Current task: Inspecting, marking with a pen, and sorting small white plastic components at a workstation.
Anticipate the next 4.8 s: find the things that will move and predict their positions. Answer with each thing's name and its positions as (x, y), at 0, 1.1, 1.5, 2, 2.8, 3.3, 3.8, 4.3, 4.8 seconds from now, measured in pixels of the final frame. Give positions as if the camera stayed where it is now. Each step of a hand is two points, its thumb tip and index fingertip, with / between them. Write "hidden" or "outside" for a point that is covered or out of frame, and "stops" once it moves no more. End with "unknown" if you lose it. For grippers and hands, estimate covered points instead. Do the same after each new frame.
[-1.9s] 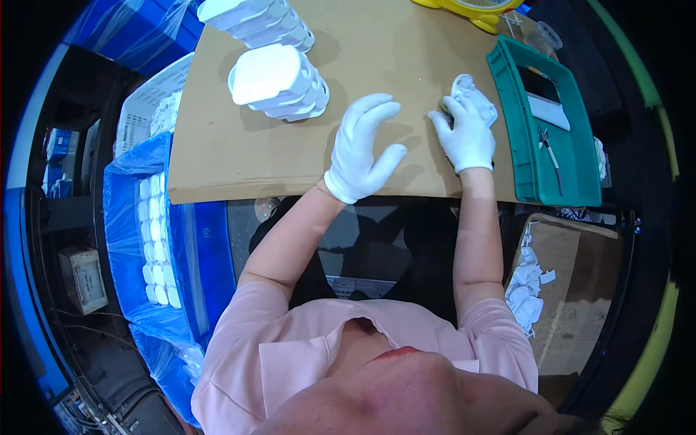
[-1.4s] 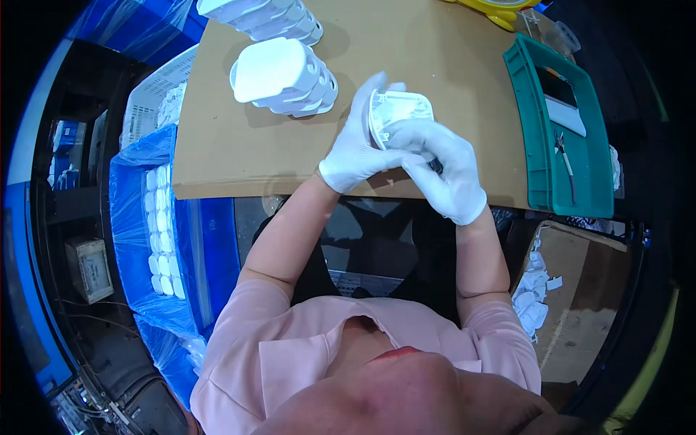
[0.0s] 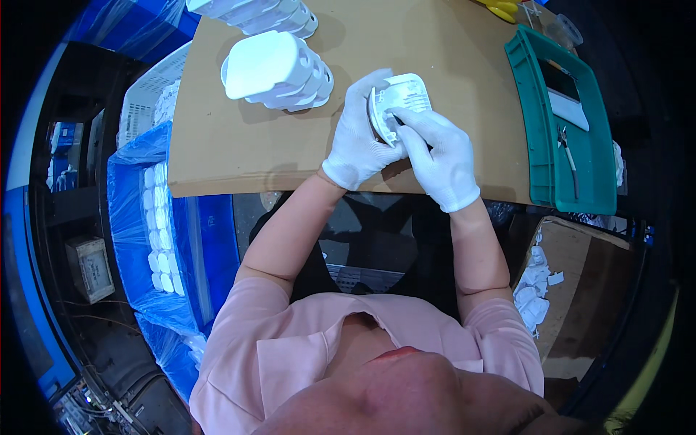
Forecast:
white plastic housing: (398, 105) (394, 104) (392, 125) (308, 104) (267, 73) (249, 60) stops
black pen-shaped tool: (399, 122) hidden hidden hidden (399, 135) (415, 129) (474, 142) (489, 150) (476, 142)
left hand: (416, 142)/(386, 77) (419, 144)/(378, 77) (411, 165)/(369, 80) (328, 161)/(256, 43) unknown
right hand: (407, 131)/(398, 113) (406, 122)/(403, 109) (441, 112)/(444, 100) (377, 130)/(382, 73) (377, 114)/(367, 94) (397, 106)/(389, 87) (426, 108)/(433, 99) (432, 120)/(449, 103) (521, 309)/(527, 305)

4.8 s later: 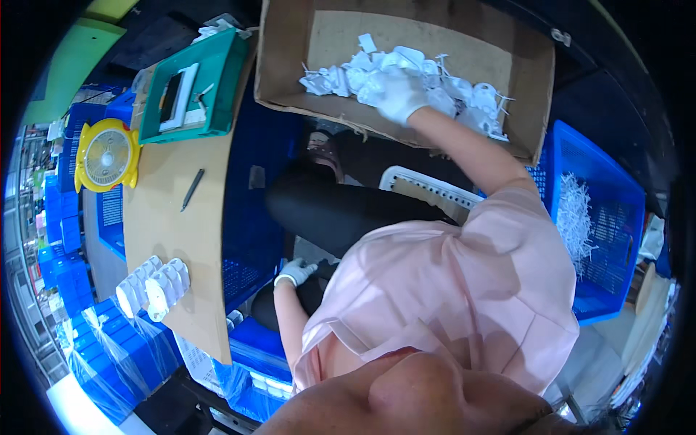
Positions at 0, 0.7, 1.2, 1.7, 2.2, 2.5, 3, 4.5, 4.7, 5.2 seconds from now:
small cutting pliers: (202, 101) (202, 101) (202, 101) (202, 101) (202, 101) (202, 101) (202, 101) (185, 214) (194, 220) (205, 218)
white plastic housing: hidden hidden (348, 139) (267, 230) (184, 227) (174, 227) (178, 209) (176, 226) (171, 236) (171, 240)
white plastic housing: hidden hidden hidden (310, 231) (202, 224) (186, 227) (168, 238) stops
white plastic housing: hidden hidden hidden hidden hidden (325, 82) (207, 176) (195, 194) stops
left hand: (314, 263)/(302, 257) (303, 253)/(293, 246) (341, 211)/(314, 176) (277, 231)/(285, 208) (190, 228)/(186, 220) (180, 230)/(179, 223) (183, 214)/(180, 208) (180, 233)/(175, 221) (174, 242)/(169, 224) (168, 253)/(164, 228)
right hand: (379, 96)/(384, 85) (440, 108)/(459, 103) (377, 147)/(378, 149) (429, 65)/(432, 62) (481, 67)/(493, 64) (340, 77)/(331, 70) (204, 166)/(208, 168) (200, 226)/(188, 220) (209, 230)/(191, 221) (218, 218)/(195, 217)

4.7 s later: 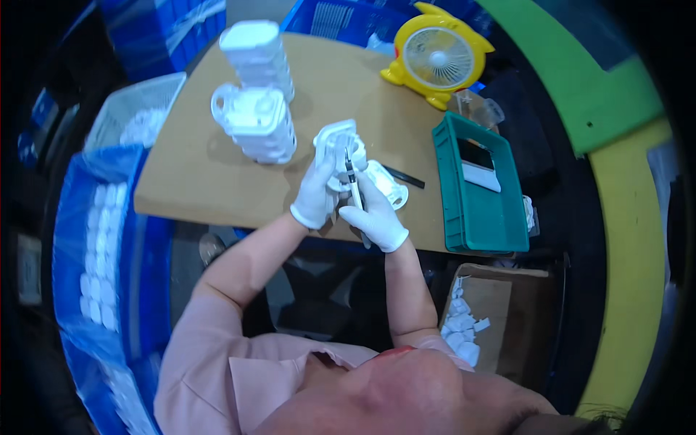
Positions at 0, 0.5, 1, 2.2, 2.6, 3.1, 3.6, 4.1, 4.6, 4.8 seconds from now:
small cutting pliers: (353, 185) (359, 207) (352, 212) (348, 218) (347, 220) (348, 219) (370, 203) (412, 186) (434, 199) (427, 198)
white plastic housing: (336, 145) (342, 158) (354, 164) (356, 174) (355, 176) (356, 175) (343, 155) (328, 146) (349, 151) (345, 145)
white plastic housing: (386, 185) (386, 185) (386, 185) (386, 185) (386, 185) (386, 185) (386, 185) (375, 190) (401, 171) (387, 171)
left hand: (331, 153)/(350, 141) (334, 161)/(350, 137) (343, 167)/(358, 152) (342, 180)/(360, 164) (346, 182)/(361, 171) (349, 181)/(361, 169) (322, 156)/(342, 143) (310, 144)/(331, 132) (351, 165)/(322, 129) (360, 169)/(321, 136)
right hand: (342, 211)/(347, 174) (361, 231)/(361, 192) (355, 236)/(357, 198) (355, 240)/(350, 211) (357, 237)/(350, 214) (359, 233)/(349, 213) (368, 213)/(368, 193) (399, 199)/(412, 185) (414, 193)/(426, 184) (407, 194)/(421, 184)

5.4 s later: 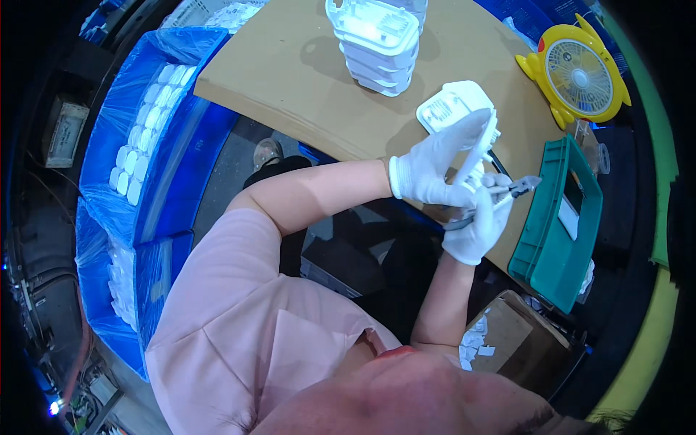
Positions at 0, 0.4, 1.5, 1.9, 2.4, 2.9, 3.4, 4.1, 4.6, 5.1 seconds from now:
small cutting pliers: (502, 195) (467, 178) (441, 197) (436, 190) (441, 184) (505, 197) (500, 194) (482, 180) (493, 176) (494, 167)
white plastic housing: (442, 111) (442, 111) (442, 111) (442, 111) (442, 111) (442, 111) (475, 125) (509, 142) (494, 127) (494, 127)
white plastic housing: (470, 95) (470, 95) (470, 95) (470, 95) (470, 95) (470, 95) (470, 95) (470, 95) (468, 126) (465, 159)
white plastic housing: (477, 150) (454, 105) (475, 160) (472, 152) (467, 127) (489, 149) (463, 159) (506, 182) (505, 161) (504, 165)
left hand: (475, 211)/(489, 119) (445, 105)/(463, 85) (460, 171)/(485, 149) (453, 158)/(482, 141) (444, 119)/(474, 112) (478, 181)/(495, 135) (465, 153)/(467, 111) (489, 131)/(496, 127) (467, 138)/(462, 89) (449, 161)/(448, 143)
right hand: (482, 189)/(496, 177) (450, 192)/(472, 162) (434, 208)/(446, 186) (435, 201)/(440, 180) (429, 195)/(438, 176) (489, 190)/(496, 179) (487, 187)/(494, 175) (475, 172)/(479, 162) (489, 168)/(494, 157) (479, 164)/(490, 150)

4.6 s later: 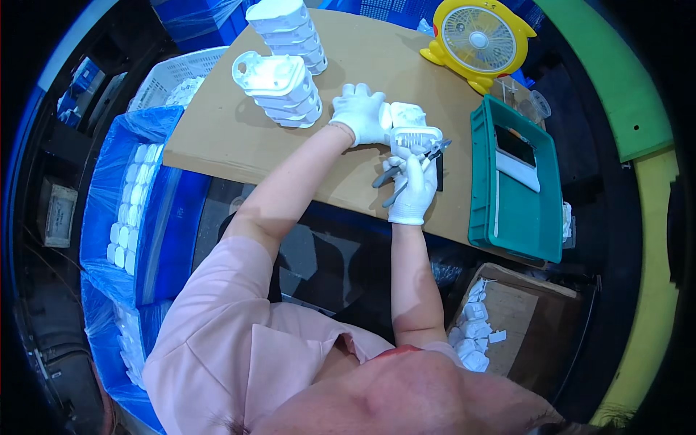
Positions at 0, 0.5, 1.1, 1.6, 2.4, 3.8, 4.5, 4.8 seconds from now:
black pen-shaped tool: (439, 172) (439, 172) (439, 172) (439, 172) (439, 172) hidden (451, 149) (450, 149)
small cutting pliers: (419, 161) (408, 148) (351, 150) (336, 154) (340, 177) (394, 159) (415, 198) (442, 175)
white plastic housing: (375, 126) (371, 153) (354, 131) (332, 118) (353, 141) (339, 128) (350, 142) (350, 143)
white plastic housing: (416, 141) (401, 141) stops
left hand: (391, 139)/(375, 99) (371, 163)/(359, 146) (344, 138)/(353, 100) (323, 118)/(340, 91) (342, 161)/(373, 126) (319, 117)/(357, 105) (334, 126)/(369, 125) (337, 125)/(371, 125)
right hand: (411, 155)/(415, 145) (397, 154)/(405, 139) (367, 166)/(381, 145) (363, 183)/(365, 159) (359, 197)/(362, 178) (404, 169)/(426, 151) (441, 165)/(458, 157) (443, 161)/(456, 162)

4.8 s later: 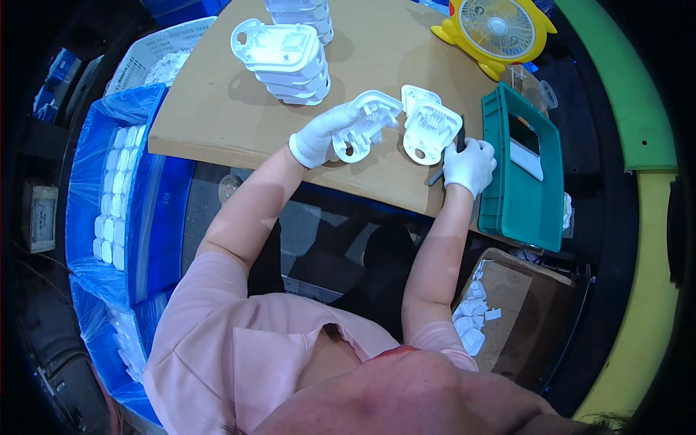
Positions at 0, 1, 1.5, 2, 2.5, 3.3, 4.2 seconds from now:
black pen-shaped tool: (461, 133) (474, 123) (425, 123) (366, 141) (362, 145) (363, 150) hidden
white plastic housing: (365, 124) (364, 117) (352, 104) (358, 111) (360, 115) (362, 118) (359, 111)
left hand: (355, 106)/(386, 105) (346, 92)/(384, 99) (320, 78)/(372, 82) (326, 72)/(381, 87) (337, 78)/(386, 90) (340, 82)/(390, 93) (329, 78)/(377, 82)
right hand: (452, 144)/(465, 145) (466, 130)/(476, 127) (419, 144)/(427, 115) (376, 155)/(369, 133) (370, 159)/(363, 137) (365, 163)/(357, 138) (389, 143)/(393, 135)

